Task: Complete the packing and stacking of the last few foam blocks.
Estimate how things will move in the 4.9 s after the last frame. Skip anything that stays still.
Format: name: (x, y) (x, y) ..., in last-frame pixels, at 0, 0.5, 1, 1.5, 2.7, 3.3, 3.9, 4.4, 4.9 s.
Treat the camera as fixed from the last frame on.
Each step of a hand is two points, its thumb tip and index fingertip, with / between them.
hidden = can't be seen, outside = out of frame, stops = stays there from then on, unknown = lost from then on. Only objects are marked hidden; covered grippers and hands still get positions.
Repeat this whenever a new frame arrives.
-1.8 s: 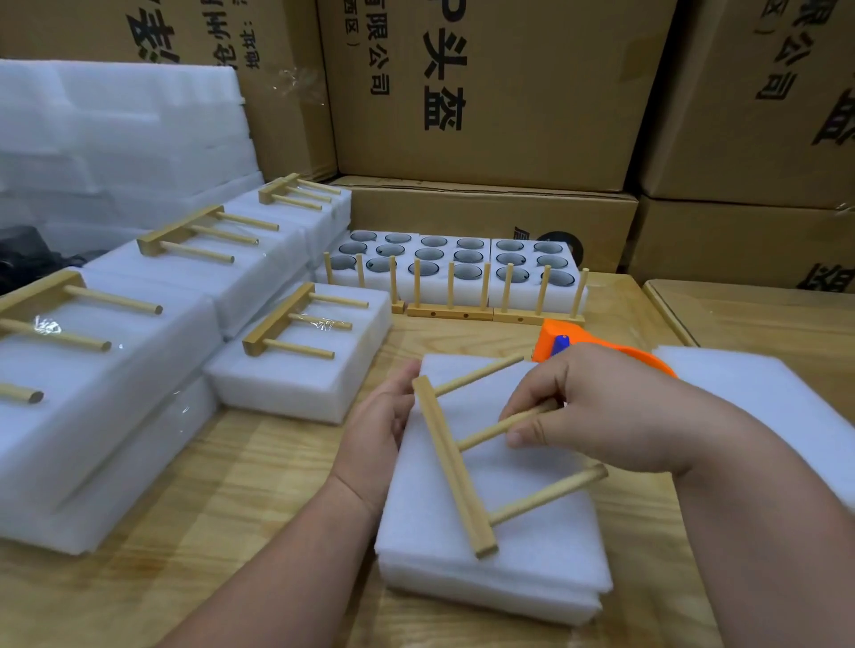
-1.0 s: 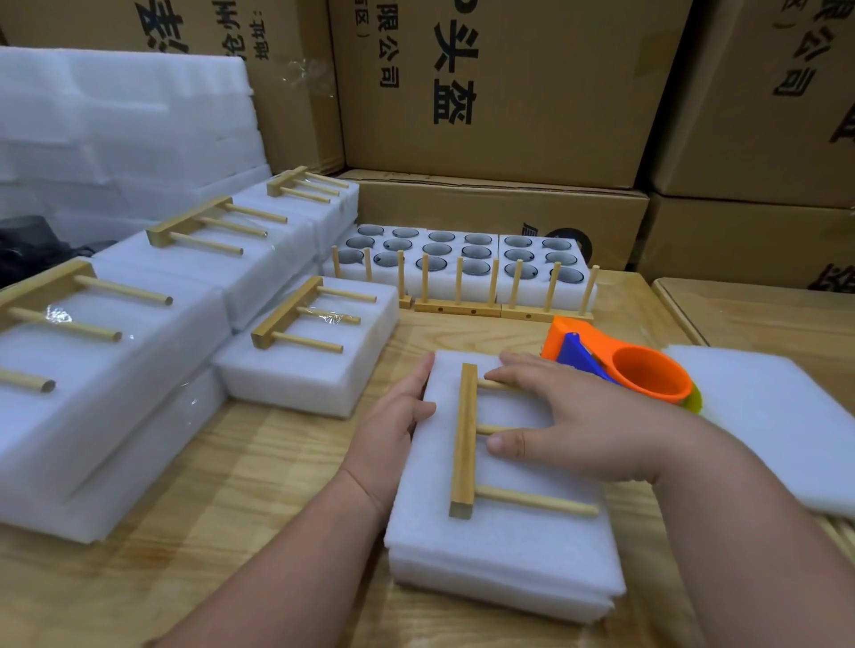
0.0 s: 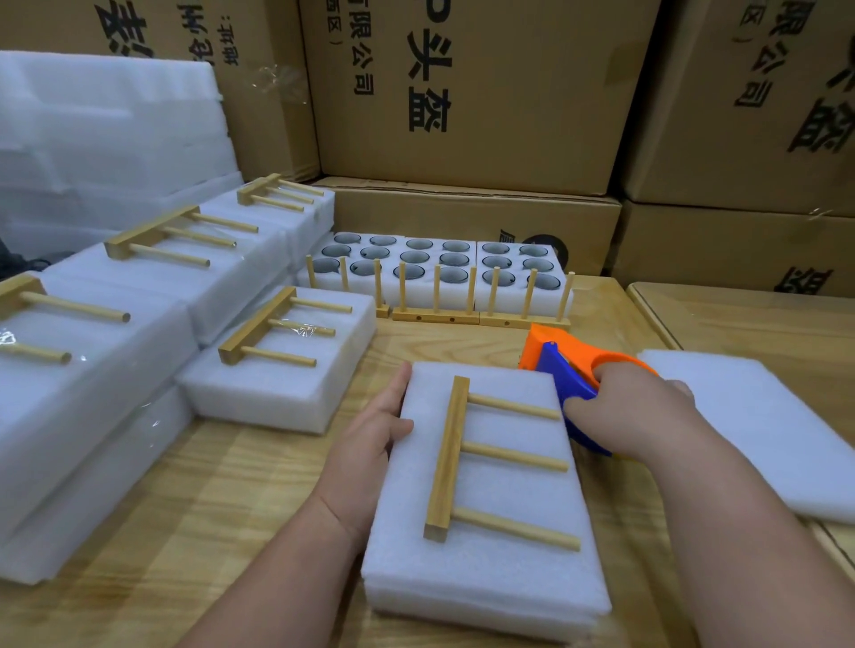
wooden three-peg rack: (450, 454) (450, 454) (450, 454) (474, 447) (483, 418) (464, 429) (462, 425) (452, 432) (451, 440)
white foam block with foam cover sheet: (486, 494) (482, 488) (504, 483) (505, 477) (510, 476) (508, 483) (517, 487) (504, 481) (489, 500)
orange and blue tape dispenser: (588, 381) (633, 304) (613, 252) (680, 245) (684, 236) (696, 235) (731, 232) (742, 222) (692, 208)
left hand: (399, 431)/(414, 373) (415, 399)/(423, 349) (531, 374)/(485, 266) (574, 574)/(636, 539) (574, 562)/(579, 487) (555, 606)/(582, 489) (599, 557)/(588, 444) (611, 615)/(623, 529) (495, 511)/(497, 395)
right hand: (573, 392)/(594, 402) (612, 301)/(620, 332) (614, 265)/(569, 250) (682, 245)/(658, 235) (687, 240)/(643, 233) (693, 237)/(656, 230) (698, 230)/(666, 224) (698, 231)/(666, 225) (707, 226)/(662, 212)

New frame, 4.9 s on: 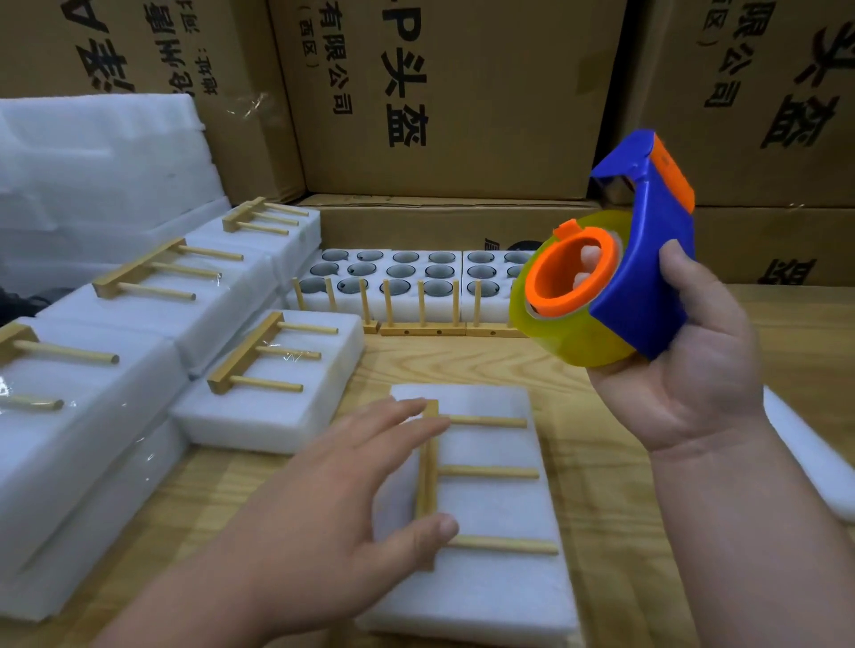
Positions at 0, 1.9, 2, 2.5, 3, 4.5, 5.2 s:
orange and blue tape dispenser: (609, 257) (531, 400) (525, 406) (520, 413) (498, 396) (616, 337) (488, 322)
left hand: (457, 538)/(463, 421) (410, 422)/(472, 357) (411, 437)/(471, 374) (411, 378)/(442, 378) (407, 320)/(415, 349) (280, 348)/(285, 367) (347, 459)/(353, 487)
right hand: (654, 249)/(611, 238) (547, 490)/(507, 386) (548, 481)/(496, 383) (503, 520)/(505, 425) (490, 508)/(483, 423) (637, 308)/(649, 322) (389, 251)/(474, 278)

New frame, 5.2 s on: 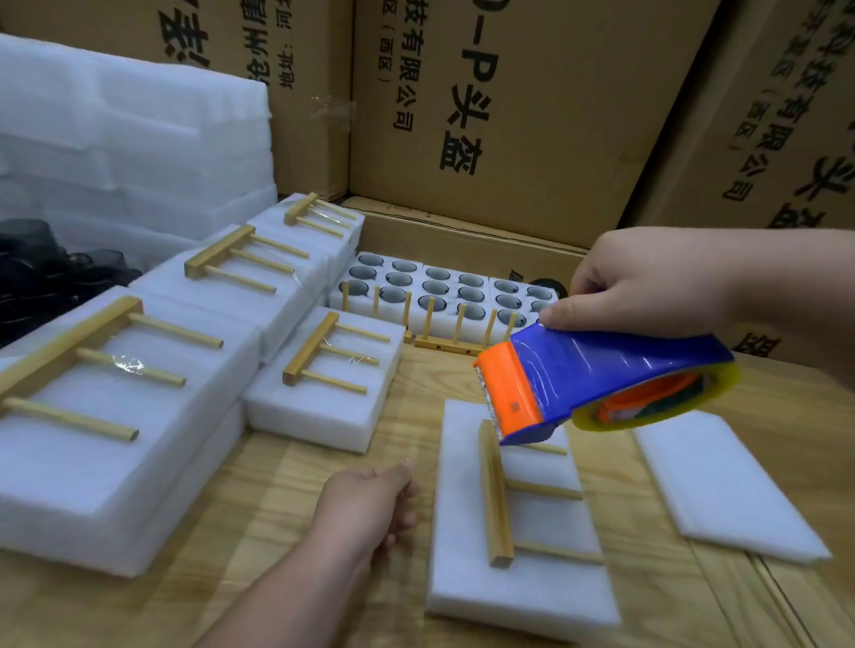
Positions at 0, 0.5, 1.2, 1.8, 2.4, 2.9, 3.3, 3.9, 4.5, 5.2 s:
wooden three-peg rack: (497, 488) (497, 488) (497, 488) (520, 479) (546, 485) (564, 489) (508, 437) (505, 455) stops
white foam block with foam cover sheet: (521, 514) (521, 514) (525, 515) (537, 523) (530, 513) (525, 511) (516, 507) stops
orange and blue tape dispenser: (601, 378) (583, 369) (607, 407) (632, 445) (642, 477) (744, 507) (713, 522) (716, 522) (691, 528) (696, 532)
left hand: (411, 462)/(413, 487) (429, 478)/(424, 508) (492, 503)/(449, 437) (584, 508)/(480, 379) (602, 522)/(534, 411) (594, 524)/(527, 422) (616, 524)/(551, 422) (613, 525)/(579, 429) (608, 525)/(579, 429) (627, 545)/(585, 436)
right hand: (529, 308)/(584, 338) (508, 304)/(562, 325) (536, 345)/(592, 367) (571, 377)/(631, 404) (610, 419)/(656, 451) (720, 441)/(747, 487) (695, 509)/(708, 504) (736, 578)/(688, 461) (715, 559)/(636, 468) (709, 545)/(608, 488)

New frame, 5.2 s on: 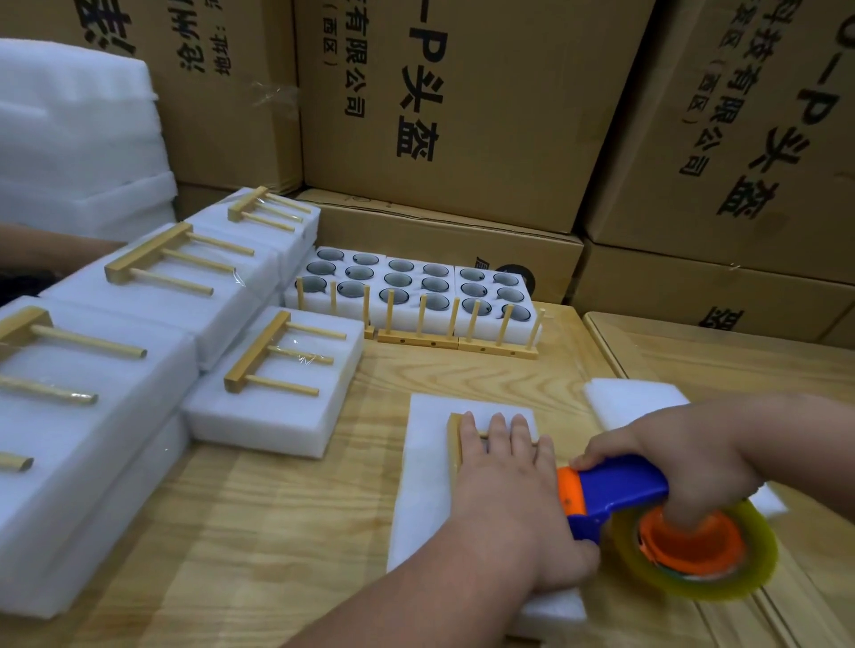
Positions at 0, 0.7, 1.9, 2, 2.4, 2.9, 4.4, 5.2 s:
wooden three-peg rack: (456, 454) (454, 455) (452, 449) (451, 449) (450, 449) (444, 449) (205, 547) (150, 496)
white foam block with foam cover sheet: (481, 508) (480, 509) (479, 509) (479, 509) (479, 510) (468, 512) (223, 601) (174, 565)
orange and blue tape dispenser: (657, 514) (678, 527) (607, 443) stops
left hand: (589, 533)/(547, 424) (588, 536)/(548, 425) (581, 537)/(542, 427) (574, 539)/(542, 429) (575, 538)/(547, 433) (564, 541)/(548, 459) outside (271, 627)/(301, 526)
right hand: (669, 527)/(570, 476) (688, 525)/(597, 476) (555, 450)/(546, 464) (550, 454)/(538, 475) (540, 450)/(537, 469) (533, 470)/(540, 485) (527, 465)/(532, 489) (528, 473)/(532, 495)

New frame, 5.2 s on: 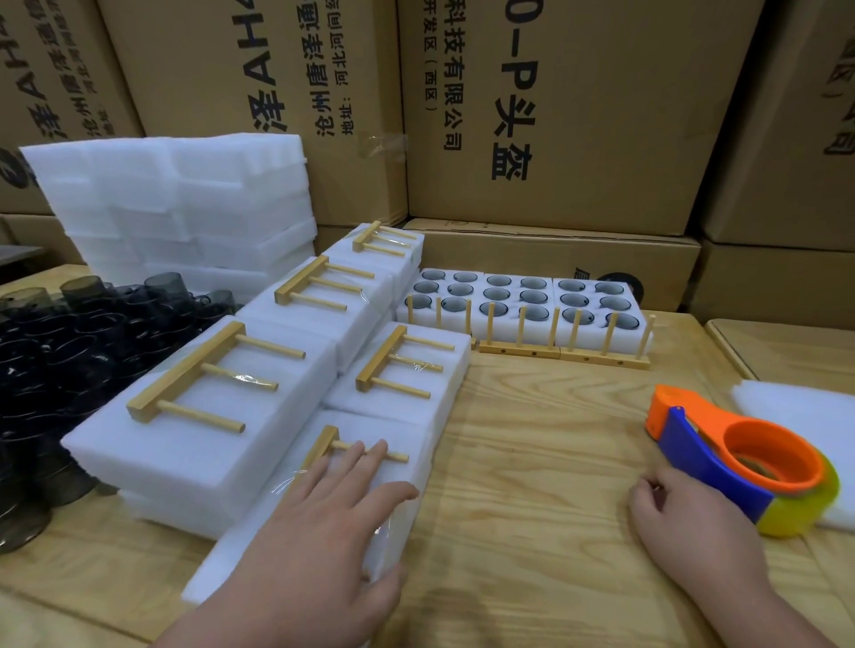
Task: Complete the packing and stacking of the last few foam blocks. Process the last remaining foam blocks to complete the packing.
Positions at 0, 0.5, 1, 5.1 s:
wooden three-peg rack: (315, 461) (309, 482) (307, 475) (301, 480)
white foam block with foam cover sheet: (334, 514) (332, 517) (329, 515) (323, 495)
left hand: (406, 576)/(425, 499) (382, 630)/(372, 544) (367, 584)/(364, 539) unknown
right hand: (643, 483)/(649, 506) (641, 489)/(644, 507) (639, 496)/(642, 514) (593, 347)/(579, 325)

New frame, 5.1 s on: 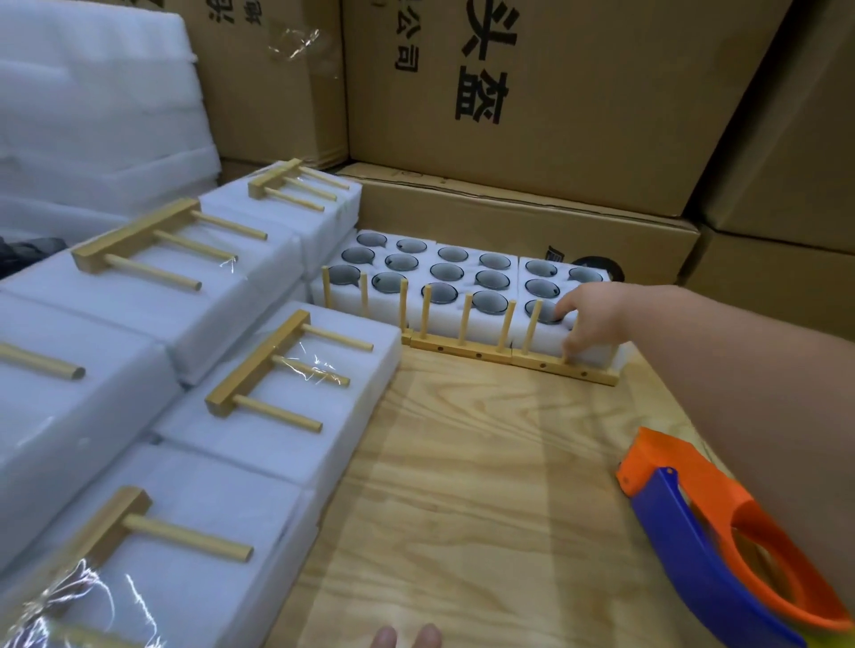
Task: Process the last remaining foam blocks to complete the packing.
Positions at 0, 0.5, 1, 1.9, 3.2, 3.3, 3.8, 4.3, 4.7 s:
foam block holding six glass cups: (568, 301) (588, 299) (614, 284) outside outside stops
wooden three-peg rack: (565, 365) (598, 362) (644, 379) outside outside outside (363, 634) (369, 610) (367, 620)
right hand: (558, 354)/(544, 321) (596, 355)/(574, 318) (643, 367)/(599, 301) outside outside outside outside outside (854, 551)/outside

